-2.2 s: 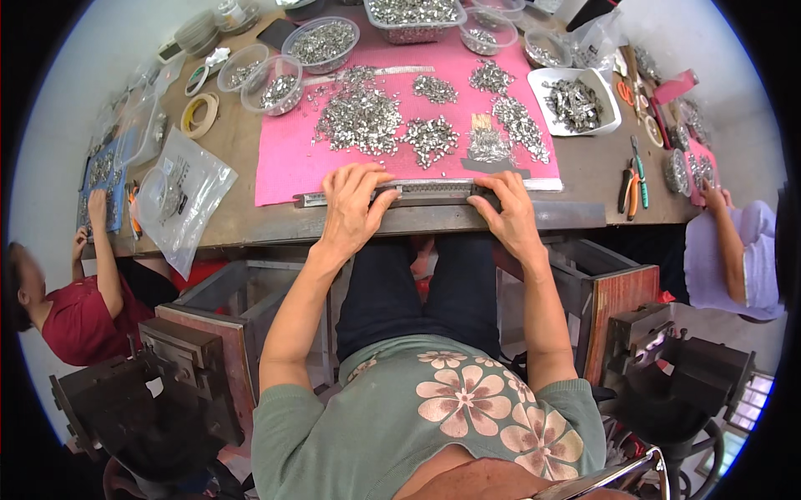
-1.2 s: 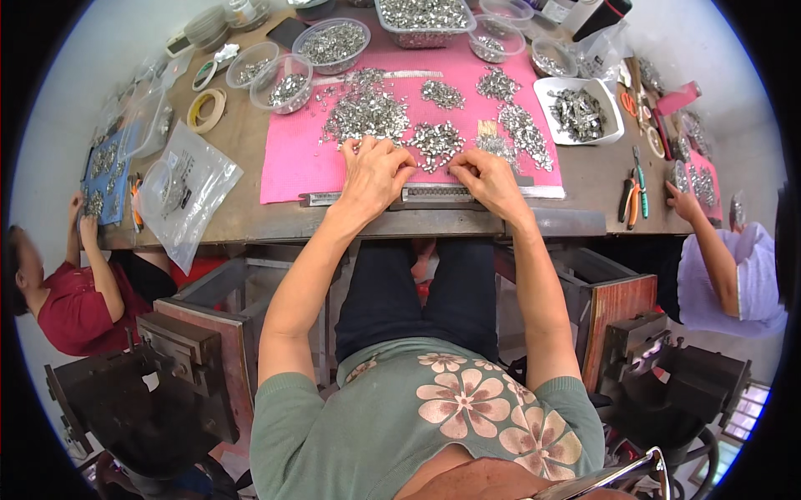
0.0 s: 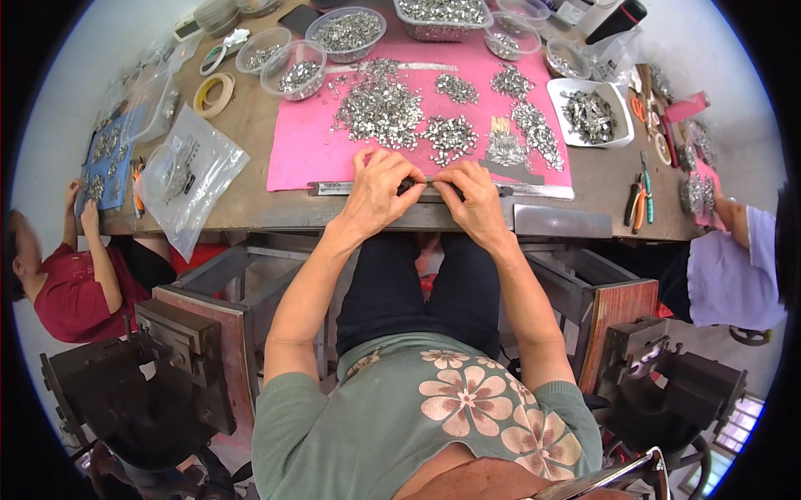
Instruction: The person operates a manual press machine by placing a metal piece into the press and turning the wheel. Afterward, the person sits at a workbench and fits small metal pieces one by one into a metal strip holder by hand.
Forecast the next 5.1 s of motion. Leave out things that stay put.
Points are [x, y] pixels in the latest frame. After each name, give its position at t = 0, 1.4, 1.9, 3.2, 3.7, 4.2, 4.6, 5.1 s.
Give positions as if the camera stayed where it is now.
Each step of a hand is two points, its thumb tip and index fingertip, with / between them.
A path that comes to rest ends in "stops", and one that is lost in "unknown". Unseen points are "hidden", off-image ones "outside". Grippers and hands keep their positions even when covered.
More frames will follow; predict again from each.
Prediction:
dark metal strip holder: [431, 194] [430, 191] [434, 190] [438, 190] [442, 190] [446, 193] stops
left hand: [418, 187]/[415, 179] [416, 175]/[419, 168] [429, 183]/[422, 170] [427, 181]/[421, 168] [429, 178]/[421, 165] [438, 184]/[436, 179] [439, 183]/[437, 176] [447, 181]/[436, 169]
right hand: [439, 185]/[439, 178] [437, 166]/[439, 162] [443, 178]/[446, 174] [450, 173]/[452, 170] [453, 164]/[452, 158] [453, 180]/[454, 177] [456, 167]/[456, 165] [453, 163]/[454, 159]

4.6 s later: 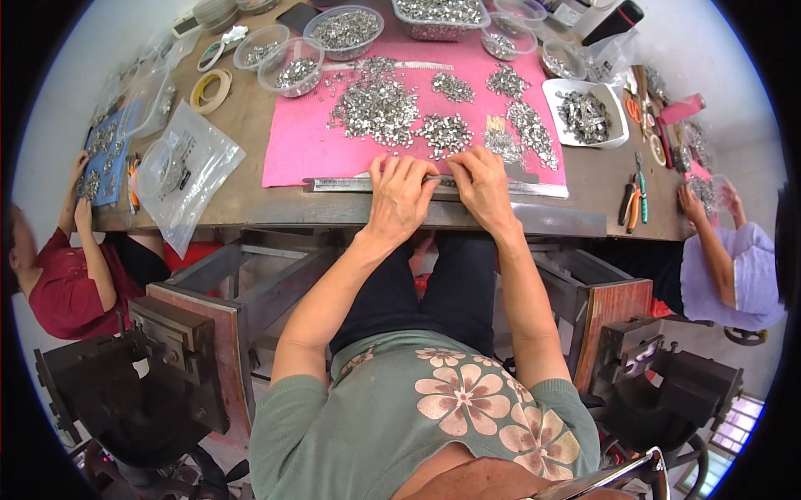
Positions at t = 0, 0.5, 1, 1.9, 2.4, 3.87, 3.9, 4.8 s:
left hand: [434, 181]/[432, 174] [442, 179]/[431, 166] [429, 155]/[427, 149] [434, 170]/[432, 163] [443, 182]/[444, 176] [449, 176]/[446, 170] [450, 176]/[447, 170] [432, 157]/[428, 153]
right hand: [451, 165]/[451, 163] [448, 161]/[449, 157] [454, 176]/[457, 171] [452, 156]/[453, 153] [462, 180]/[465, 177] [469, 187]/[471, 179] stops

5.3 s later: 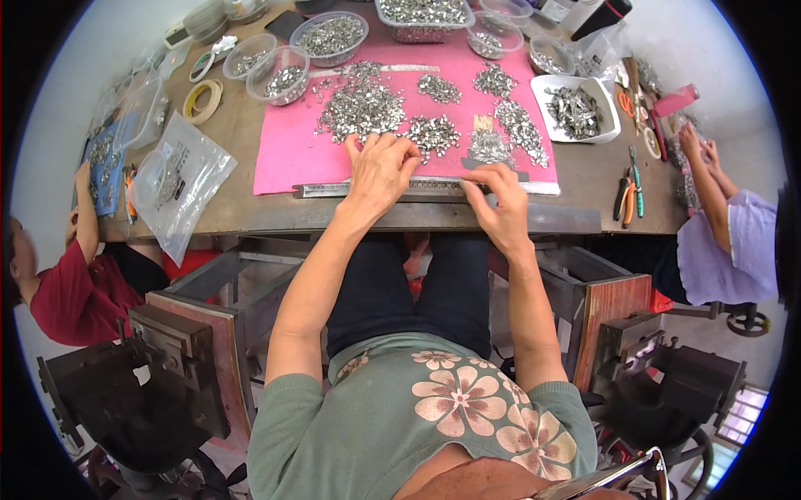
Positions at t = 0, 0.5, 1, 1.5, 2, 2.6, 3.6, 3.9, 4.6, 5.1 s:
dark metal strip holder: [428, 189] [428, 189] [459, 192] [464, 192] [435, 193] [439, 190] [448, 197] [447, 194] [426, 193] [426, 193]
long sliding metal strip: [327, 190] [327, 190] [327, 190] [327, 190] [344, 192] [428, 187] hidden hidden [421, 189] [421, 189]
left hand: [416, 159]/[414, 155] [416, 160]/[413, 157] [454, 183]/[451, 179] [458, 183]/[453, 175] [345, 197]/[335, 174] [408, 216]/[415, 189] [438, 202]/[443, 180] [438, 206]/[442, 182] [414, 95]/[412, 91] [414, 93]/[414, 90]
right hand: [466, 186]/[470, 183] [604, 469]/[578, 466] [603, 467]/[582, 475] [600, 453]/[580, 468] [487, 210]/[497, 199] [470, 202]/[483, 176] [500, 108]/[501, 105] [490, 95]/[495, 93] [502, 106]/[504, 104] [508, 183]/[511, 179]

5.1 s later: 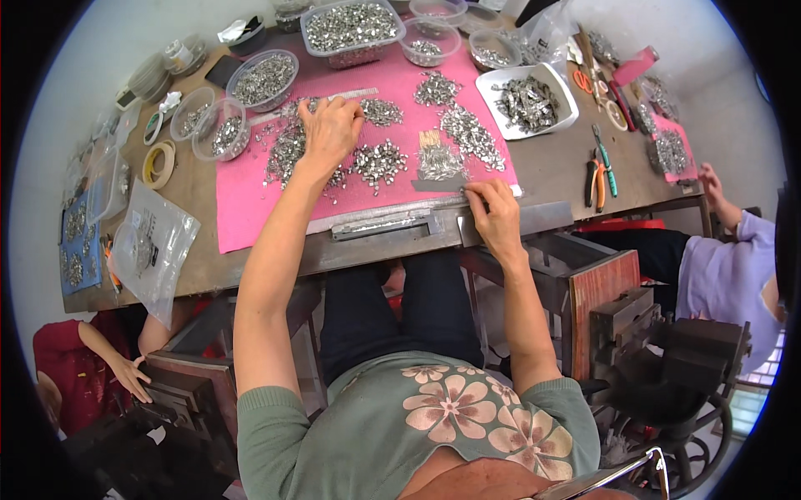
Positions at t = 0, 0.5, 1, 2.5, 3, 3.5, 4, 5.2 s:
dark metal strip holder: [383, 226] [383, 226] [383, 226] [413, 222] [381, 225] [381, 225] [381, 225] [402, 220]
left hand: [359, 119]/[358, 116] [356, 114]/[353, 113] [365, 196]/[365, 193] [411, 225]/[407, 220] [369, 156]/[370, 149] [356, 113]/[353, 113] [370, 201]/[370, 198] [397, 217]/[395, 212]
right hand: [468, 193]/[470, 189] [459, 195]/[461, 189] [423, 215]/[424, 209] [430, 207]/[428, 201] [406, 110]/[405, 106] [410, 115]/[413, 112] [416, 217]/[418, 213] [439, 201]/[435, 194]

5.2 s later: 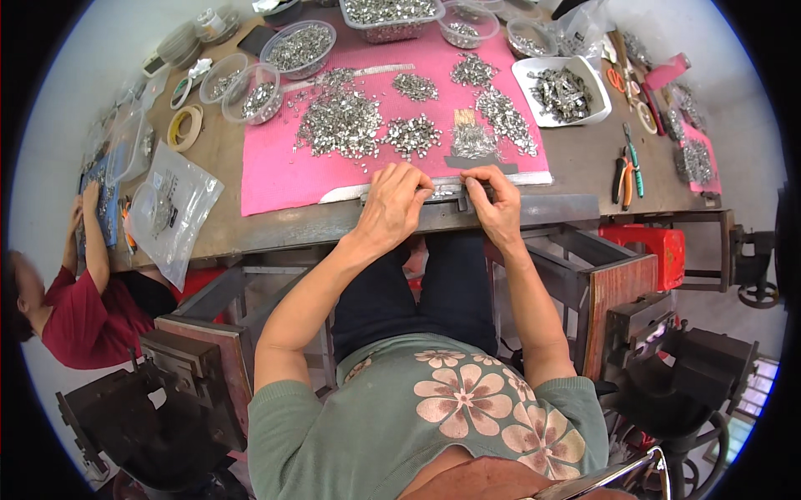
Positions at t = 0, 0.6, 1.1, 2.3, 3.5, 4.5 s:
left hand: [426, 192]/[425, 186] [433, 199]/[428, 187] [424, 204]/[430, 186] [450, 152]/[447, 144] [408, 174]/[417, 169] [427, 190]/[434, 170]
right hand: [470, 180]/[466, 173] [467, 180]/[464, 174] [455, 152]/[452, 149] [477, 163]/[476, 158] [457, 180]/[459, 176] [449, 192]/[453, 188]

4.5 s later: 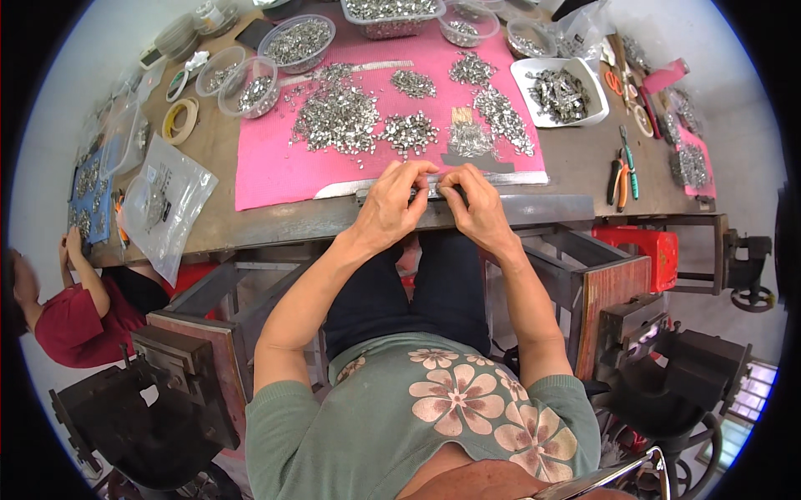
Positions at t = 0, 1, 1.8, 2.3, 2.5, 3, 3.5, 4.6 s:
dark metal strip holder: [418, 192] [435, 195] [438, 195] [425, 193] [424, 192] [423, 191] [425, 193] [401, 193]
left hand: [423, 187]/[431, 167] [430, 198]/[437, 186] [437, 200]/[434, 193] [426, 204]/[426, 176] [423, 203]/[423, 176] [423, 203]/[424, 176] [424, 204]/[426, 177] [366, 156]/[367, 139]
right hand: [445, 190]/[448, 185] [457, 143]/[450, 135] [448, 141]/[448, 136] [443, 188]/[446, 184] [442, 191]/[444, 184] [445, 191]/[441, 186] [443, 194]/[443, 188] [442, 158]/[439, 150]

